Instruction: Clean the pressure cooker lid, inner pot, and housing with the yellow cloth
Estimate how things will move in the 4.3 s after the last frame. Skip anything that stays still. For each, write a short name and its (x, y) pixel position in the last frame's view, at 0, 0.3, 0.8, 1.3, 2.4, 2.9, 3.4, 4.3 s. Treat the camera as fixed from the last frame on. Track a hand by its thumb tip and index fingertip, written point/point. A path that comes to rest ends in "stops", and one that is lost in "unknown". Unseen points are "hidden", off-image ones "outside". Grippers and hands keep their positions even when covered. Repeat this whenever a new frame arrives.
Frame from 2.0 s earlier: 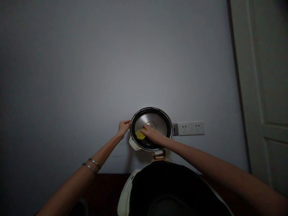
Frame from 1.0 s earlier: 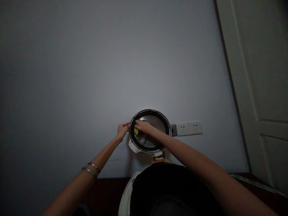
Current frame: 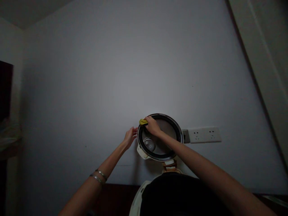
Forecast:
yellow and dark cloth: (143, 122) (142, 136) (143, 143) (149, 130) (174, 143) (180, 133) (189, 136) (217, 159)
left hand: (135, 127)/(139, 129) (135, 126)/(139, 129) (136, 126)/(140, 129) (141, 132)/(140, 127) (140, 133)/(139, 128) (142, 133)/(139, 128) (140, 132)/(134, 130) (131, 141)/(127, 139)
right hand: (148, 125)/(144, 122) (144, 137)/(141, 135) (145, 144)/(142, 143) (153, 131)/(150, 130) (180, 143)/(176, 141) (180, 134)/(178, 132) (188, 135)/(186, 133) (213, 153)/(209, 149)

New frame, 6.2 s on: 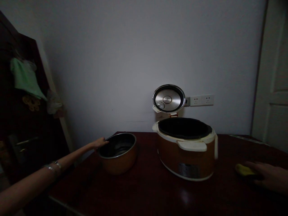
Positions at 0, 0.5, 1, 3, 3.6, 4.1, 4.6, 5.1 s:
hinged pressure cooker lid: (169, 99) (169, 99) (169, 99) (168, 98) (171, 95) (174, 95) (178, 100) (181, 110)
left hand: (109, 142)/(107, 144) (108, 143)/(106, 146) (114, 127)/(113, 127) (156, 100)/(154, 97) (157, 99)/(153, 93) (157, 98)/(154, 93) (157, 105)/(158, 97) (157, 116)/(161, 108)

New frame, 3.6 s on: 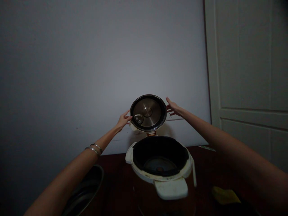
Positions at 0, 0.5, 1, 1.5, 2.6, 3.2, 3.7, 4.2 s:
white and brown pressure cooker: (161, 175) (161, 175) (161, 175) (161, 175) (161, 175) (161, 175) (161, 169) (160, 167)
hinged pressure cooker lid: (148, 113) (150, 114) (155, 120) (158, 132) (159, 151) (160, 152) (159, 155) (158, 153)
left hand: (133, 117)/(129, 110) (132, 118)/(130, 111) (132, 127)/(133, 117) (132, 142)/(136, 131) (131, 154)/(139, 145) (128, 137)/(126, 141) (137, 137)/(137, 153) (135, 137)/(137, 152)

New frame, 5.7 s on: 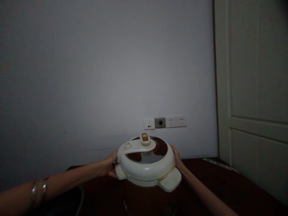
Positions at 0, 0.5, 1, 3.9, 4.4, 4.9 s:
white and brown pressure cooker: (148, 175) (149, 181) (148, 182) hidden (151, 177) (152, 178)

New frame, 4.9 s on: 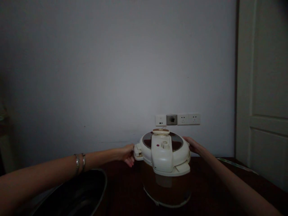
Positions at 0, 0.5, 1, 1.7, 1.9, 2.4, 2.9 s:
left hand: (138, 146)/(137, 157) (157, 130)/(154, 128) (170, 136)/(165, 132) (164, 126)/(164, 129) (151, 124)/(150, 127) (158, 128)/(156, 133) (158, 129)/(156, 132)
right hand: (180, 138)/(184, 142) (186, 135)/(188, 140) (191, 139)/(190, 143) (192, 141)/(191, 144) (195, 154)/(194, 162) (183, 167)/(183, 179) (182, 166)/(180, 179)

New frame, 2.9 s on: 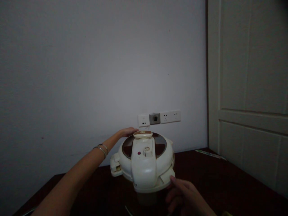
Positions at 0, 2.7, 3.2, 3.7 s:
white and brown pressure cooker: (147, 174) hidden hidden (141, 184)
hinged pressure cooker lid: (145, 153) hidden hidden (138, 158)

